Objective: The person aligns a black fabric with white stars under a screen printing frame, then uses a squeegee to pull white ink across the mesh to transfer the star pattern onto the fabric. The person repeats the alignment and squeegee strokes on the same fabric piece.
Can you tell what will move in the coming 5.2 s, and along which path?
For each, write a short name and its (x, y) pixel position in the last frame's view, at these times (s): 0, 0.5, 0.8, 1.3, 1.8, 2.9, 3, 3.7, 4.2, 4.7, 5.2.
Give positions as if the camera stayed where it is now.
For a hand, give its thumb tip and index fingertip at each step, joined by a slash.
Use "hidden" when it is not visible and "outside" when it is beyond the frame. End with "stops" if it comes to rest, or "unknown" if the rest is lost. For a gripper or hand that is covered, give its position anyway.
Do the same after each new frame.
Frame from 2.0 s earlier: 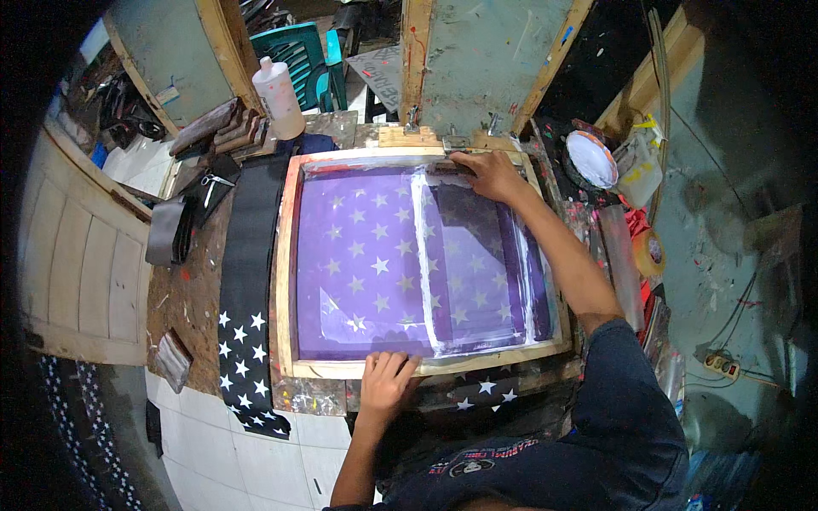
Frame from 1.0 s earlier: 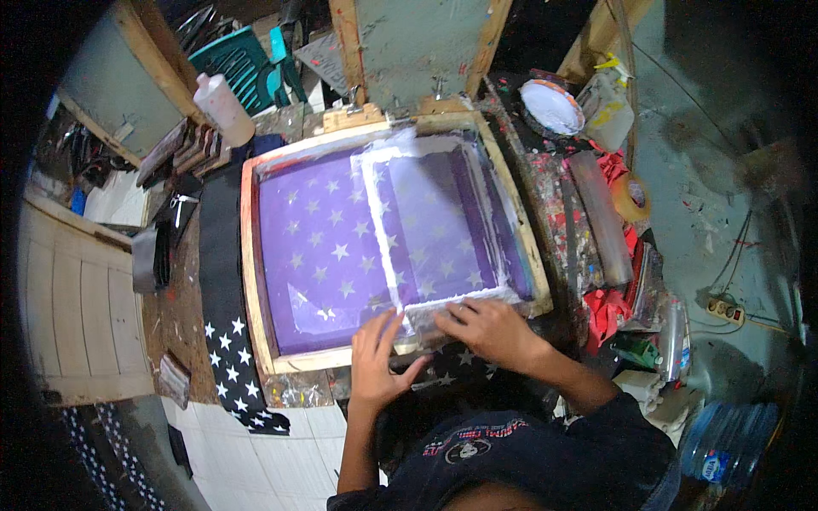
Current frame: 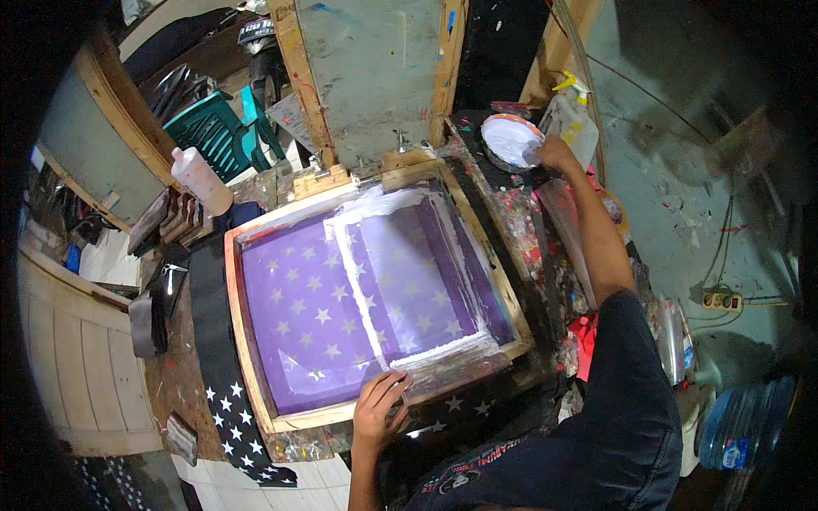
wooden screen printing frame with purple mesh: (368, 291) (367, 294) (361, 299) (361, 299) (363, 296) (363, 298) (364, 297) (360, 296) (361, 298) (354, 303) (359, 307)
dark wooden squeegee: (449, 369) (450, 368) (448, 368) (450, 368) (453, 365) (444, 367) (442, 365) (394, 191) (389, 192) (426, 321) (441, 340)
ink-covered spoon: (529, 152) (518, 133) (407, 181) (420, 196) (381, 212) hidden hidden hidden hidden hidden hidden
left hand: (402, 406)/(407, 381) (406, 403)/(409, 378) (409, 403)/(410, 378) (410, 402)/(412, 375) (414, 397)/(414, 374) (407, 399)/(407, 374) (408, 399)/(407, 372) (417, 390)/(377, 360) (416, 390)/(383, 362) (400, 391)/(360, 365) (387, 390)/(355, 358)
right hand: (533, 148)/(542, 155) (530, 134)/(539, 145) (434, 184)/(441, 187) (445, 201)/(452, 201) (391, 210)/(401, 217) (456, 397)/(446, 366) (457, 391)/(445, 364) (381, 200)/(381, 179) (371, 200)/(365, 175) (433, 318)/(422, 309) (447, 343)/(430, 324)

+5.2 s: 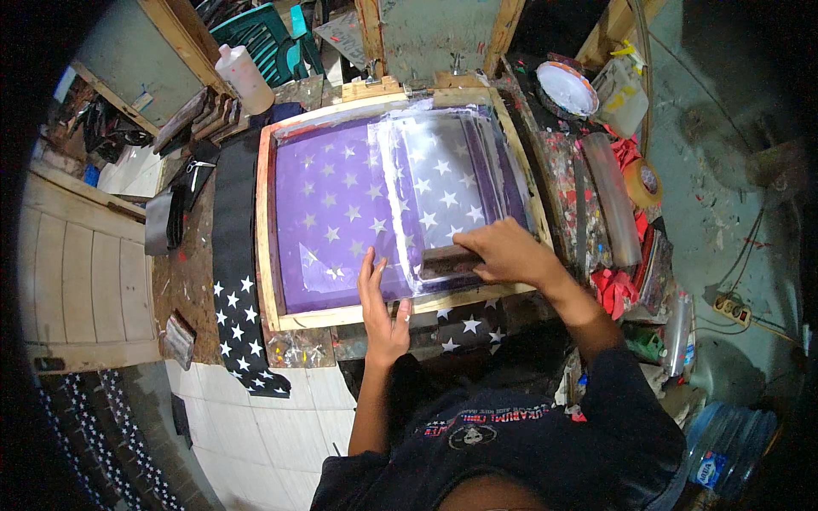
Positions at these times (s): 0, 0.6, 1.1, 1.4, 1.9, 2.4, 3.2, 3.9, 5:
dark wooden squeegee: (470, 258) (429, 102) (452, 185) (439, 112) (446, 196) (474, 216) (466, 260) (464, 242) (438, 106)
right hand: (475, 262)/(462, 238) (415, 115)/(412, 90) (445, 176)/(436, 160) (426, 120)/(429, 106) (449, 197)/(439, 185) (472, 219)/(474, 203) (469, 275)/(460, 246) (446, 240)/(451, 232) (426, 116)/(421, 95)

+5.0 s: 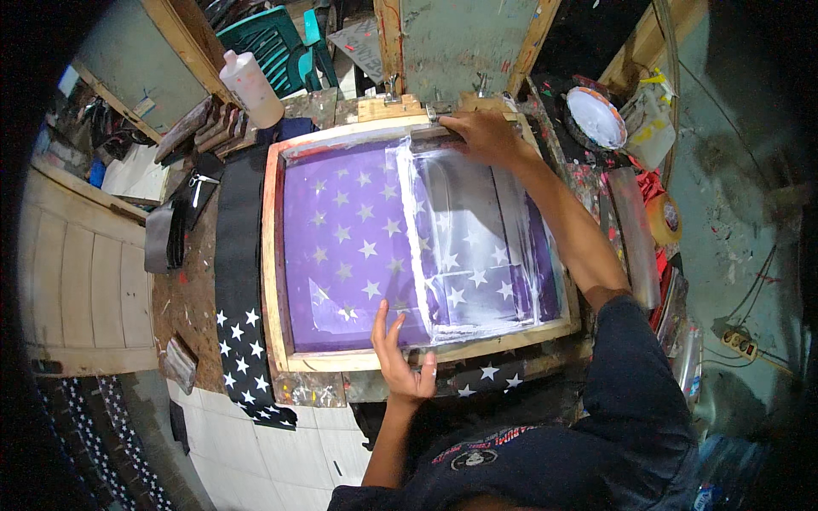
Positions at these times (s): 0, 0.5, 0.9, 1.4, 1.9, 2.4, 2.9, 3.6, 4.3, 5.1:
wooden screen printing frame with purple mesh: (414, 240) (413, 241) (416, 243) (418, 242) (419, 243) (417, 247) (419, 243) (416, 245) (424, 254) (420, 246)
dark wooden squeegee: (461, 133) (457, 130) (458, 189) (465, 185) (480, 315) (485, 303) (456, 132) (458, 171) (488, 327) (496, 330)
left hand: (429, 351)/(398, 314) (430, 349)/(399, 315) (428, 349)/(398, 315) (420, 349)/(394, 313) (422, 352)/(394, 316) (420, 346)/(394, 312) (424, 350)/(398, 316) (427, 350)/(401, 317) (427, 341)/(404, 309) (418, 353)/(390, 329)
right hand: (448, 143)/(443, 119) (442, 141)/(445, 115) (459, 200)/(452, 186) (462, 197)/(459, 185) (482, 310)/(475, 301) (489, 313)/(475, 287) (446, 148)/(442, 116) (457, 183)/(453, 162) (485, 331)/(480, 321) (477, 368)/(490, 322)

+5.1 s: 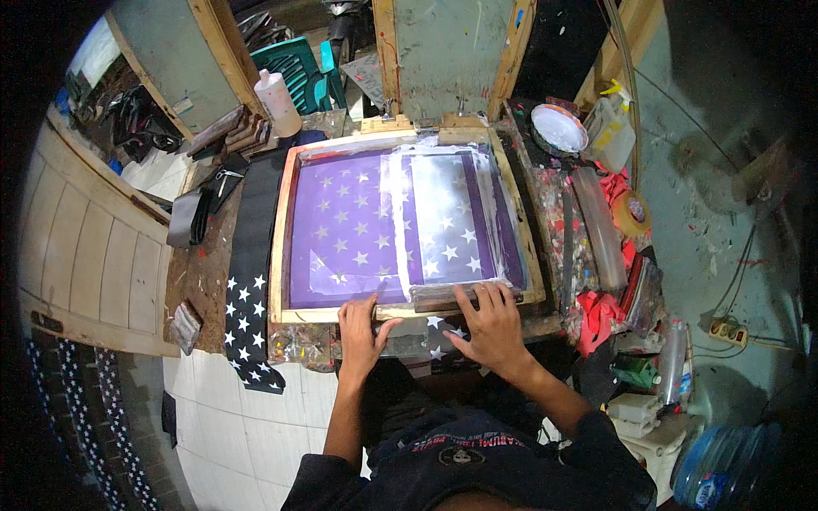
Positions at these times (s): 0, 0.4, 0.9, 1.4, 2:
wooden screen printing frame with purple mesh: (401, 224) (402, 221) (399, 216) (374, 156) (374, 87)
dark wooden squeegee: (464, 295) (464, 289) (468, 275) (457, 118) hidden
left hand: (399, 321)/(375, 295) (394, 317)/(370, 289) (426, 354)/(419, 335) (431, 333)/(422, 305) (415, 213)/(407, 193)
right hand: (449, 333)/(458, 286) (452, 315)/(452, 275) (453, 305)/(458, 259) (470, 182)/(466, 84) (453, 67)/outside

